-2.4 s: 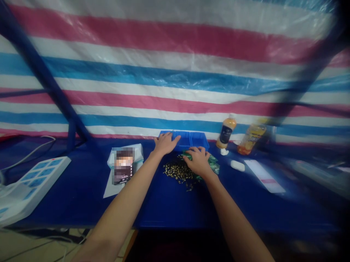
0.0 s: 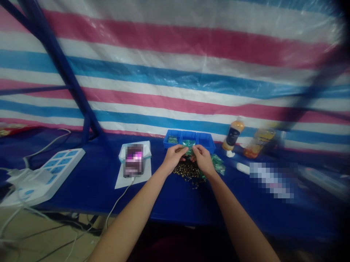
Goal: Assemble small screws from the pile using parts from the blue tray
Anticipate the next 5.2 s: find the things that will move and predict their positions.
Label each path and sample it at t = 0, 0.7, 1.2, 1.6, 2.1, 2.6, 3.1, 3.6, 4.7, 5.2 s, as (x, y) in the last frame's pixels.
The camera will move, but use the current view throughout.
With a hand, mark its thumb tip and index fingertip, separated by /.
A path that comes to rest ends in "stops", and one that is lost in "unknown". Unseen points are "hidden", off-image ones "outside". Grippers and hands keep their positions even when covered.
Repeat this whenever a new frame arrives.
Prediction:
small green plastic packet: (189, 146) (190, 148) (188, 147) (175, 136) (174, 139) stops
small green plastic packet: hidden hidden hidden hidden hidden (193, 154) (194, 150) (190, 145) stops
left hand: (189, 148)/(188, 149) (191, 150)/(188, 152) (188, 147)/(186, 149) (172, 128)/(168, 132) (171, 139)/(173, 139) (185, 150)/(188, 149) (187, 152)/(189, 149) (189, 150)/(188, 152) (190, 151)/(191, 149) (192, 150)/(192, 151)
right hand: (192, 146)/(191, 150) (192, 147)/(191, 151) (196, 144)/(193, 146) (201, 142)/(198, 144) (195, 160)/(192, 152) (198, 154)/(195, 150) (199, 147)/(197, 146) (192, 148)/(190, 149) stops

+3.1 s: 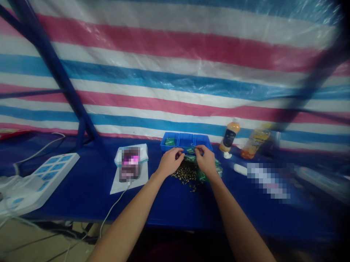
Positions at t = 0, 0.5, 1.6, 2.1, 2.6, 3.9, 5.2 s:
small green plastic packet: (191, 152) (186, 148) (185, 148) (186, 147) (188, 149) (171, 141) (174, 141)
left hand: (184, 155)/(186, 151) (186, 152)/(185, 155) (187, 153)/(188, 151) (188, 153)/(189, 154) (189, 154)/(189, 154) (168, 139)/(169, 137) (168, 138)/(173, 136)
right hand: (196, 149)/(194, 149) (189, 151)/(187, 152) (187, 154)/(187, 151) (189, 152)/(189, 152) (188, 150)/(188, 154) (193, 158)/(190, 154) (193, 160)/(191, 155)

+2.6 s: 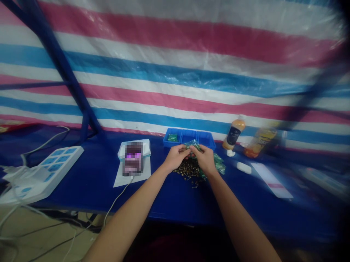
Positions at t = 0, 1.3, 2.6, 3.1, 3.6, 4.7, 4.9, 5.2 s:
small green plastic packet: (192, 145) (173, 137) stops
small green plastic packet: hidden hidden hidden (192, 153) (189, 144) (189, 145) (188, 145) (189, 143)
left hand: (193, 150)/(192, 151) (171, 135)/(171, 133) (171, 134)/(175, 132) (184, 150)/(189, 147) (189, 148)/(189, 149) (190, 148)/(190, 147) (189, 148)/(189, 146) (189, 146)/(187, 150)
right hand: (191, 147)/(191, 150) (196, 154)/(193, 151) (196, 157)/(193, 152) (198, 151)/(195, 151) (194, 146)/(192, 144) stops

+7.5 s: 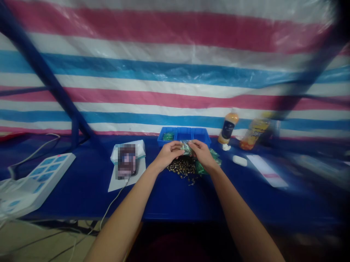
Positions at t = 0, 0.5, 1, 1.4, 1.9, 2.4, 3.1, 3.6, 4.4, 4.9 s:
small green plastic packet: (186, 148) (183, 145) (181, 147) (177, 146) (178, 145) (177, 146) (178, 148) (177, 147) (180, 147) (181, 148)
left hand: (185, 151)/(184, 145) (183, 150)/(181, 142) (181, 153)/(183, 144) (179, 150)/(180, 148) (181, 151)/(180, 140) (179, 151)/(180, 145) (181, 149)/(183, 150) stops
right hand: (189, 142)/(188, 146) (183, 151)/(183, 149) (183, 152)/(181, 146) (180, 151)/(182, 143) (182, 152)/(182, 149) (182, 151)/(183, 150) (184, 149)/(182, 150) (184, 149)/(184, 146) (184, 147)/(184, 148) (184, 147)/(185, 151)

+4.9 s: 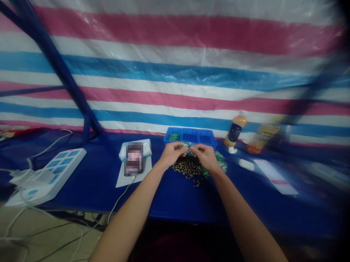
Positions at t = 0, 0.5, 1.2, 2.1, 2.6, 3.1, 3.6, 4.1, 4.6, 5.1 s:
small green plastic packet: (189, 148) (173, 133) (174, 136) (174, 136) (174, 136) hidden hidden hidden hidden hidden
small green plastic packet: hidden hidden hidden (189, 146) (189, 147) (185, 138) (173, 136) stops
left hand: (190, 148)/(189, 149) (173, 130)/(167, 125) (182, 144)/(183, 141) (189, 148)/(188, 151) (189, 147)/(188, 151) (183, 140)/(182, 146) (170, 134)/(167, 132) (182, 143)/(182, 141) (187, 149)/(189, 149) (187, 150)/(189, 150)
right hand: (191, 147)/(192, 152) (201, 140)/(199, 141) (201, 158)/(197, 151) (193, 146)/(192, 143) (191, 148)/(190, 147) (195, 143)/(195, 140) (198, 147)/(196, 145) (202, 159)/(197, 153) (203, 153)/(200, 149) (209, 155)/(203, 149)

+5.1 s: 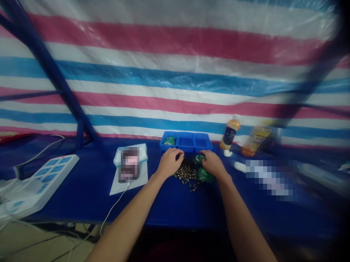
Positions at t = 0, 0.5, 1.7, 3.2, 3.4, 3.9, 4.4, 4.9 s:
small green plastic packet: (200, 158) (189, 146) (185, 151) (174, 137) (171, 140) stops
left hand: (183, 154)/(185, 154) (185, 152)/(185, 150) (186, 155)/(185, 157) (172, 138)/(170, 137) (169, 136)/(166, 137) (178, 143)/(174, 145) (181, 144)/(180, 144) (180, 150)/(182, 152)
right hand: (205, 159)/(199, 152) (195, 148)/(194, 143) (188, 152)/(186, 153) (196, 145)/(195, 147) (196, 146)/(195, 147) (193, 159)/(193, 154) (197, 159)/(195, 154) (204, 159)/(200, 152)

